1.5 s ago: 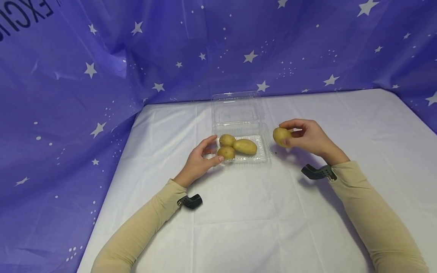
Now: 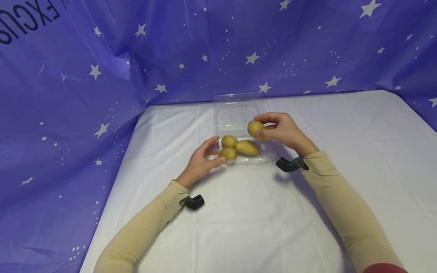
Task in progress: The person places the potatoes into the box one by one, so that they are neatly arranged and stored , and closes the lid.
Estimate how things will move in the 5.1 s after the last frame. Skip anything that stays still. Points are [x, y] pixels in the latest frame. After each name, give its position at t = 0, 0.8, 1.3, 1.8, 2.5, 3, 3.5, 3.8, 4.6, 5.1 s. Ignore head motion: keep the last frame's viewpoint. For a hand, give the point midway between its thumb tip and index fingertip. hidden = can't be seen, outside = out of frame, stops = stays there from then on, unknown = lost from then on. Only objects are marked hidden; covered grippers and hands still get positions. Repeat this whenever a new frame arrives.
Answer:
round yellow potato: [256, 130] [247, 131] [242, 135] [245, 138] stops
right hand: [255, 127] [245, 129] [246, 132] [246, 131] [272, 118] [293, 117] [288, 123] [285, 127] [281, 127] [280, 125]

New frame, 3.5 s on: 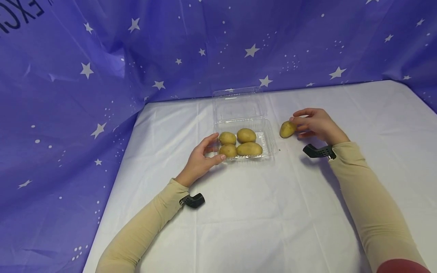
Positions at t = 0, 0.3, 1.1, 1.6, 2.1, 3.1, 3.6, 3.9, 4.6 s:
oval yellow potato: [288, 129] [286, 129] [283, 128] [282, 127] [281, 127] [266, 122] [260, 124] [255, 127] [249, 134]
right hand: [290, 118] [287, 122] [283, 122] [282, 120] [282, 120] [266, 115] [259, 118] [254, 121] [246, 128]

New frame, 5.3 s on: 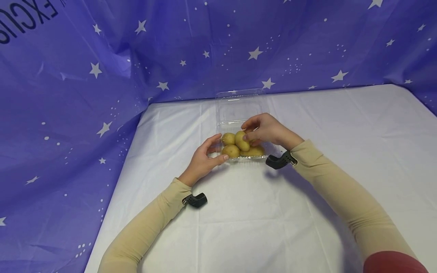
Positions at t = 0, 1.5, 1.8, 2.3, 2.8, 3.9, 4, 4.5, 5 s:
clear plastic box lid: [241, 106] [241, 106] [241, 106] [241, 106] [241, 106] [242, 98] [242, 98] [244, 97] [244, 106]
left hand: [223, 146] [222, 146] [217, 140] [208, 122] [212, 117] [213, 107] [213, 106] [212, 98] [209, 97]
right hand: [242, 135] [262, 122] [274, 119] [279, 115] [272, 112] [271, 103] [271, 100] [275, 90] [279, 91]

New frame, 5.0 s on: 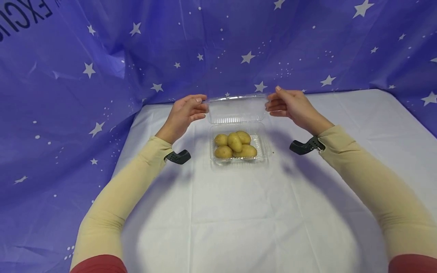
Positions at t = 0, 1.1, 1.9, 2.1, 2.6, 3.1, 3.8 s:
clear plastic box lid: [236, 108] [239, 132] [238, 140] stops
left hand: [202, 99] [210, 139] [209, 151] stops
right hand: [270, 94] [271, 132] [269, 144] stops

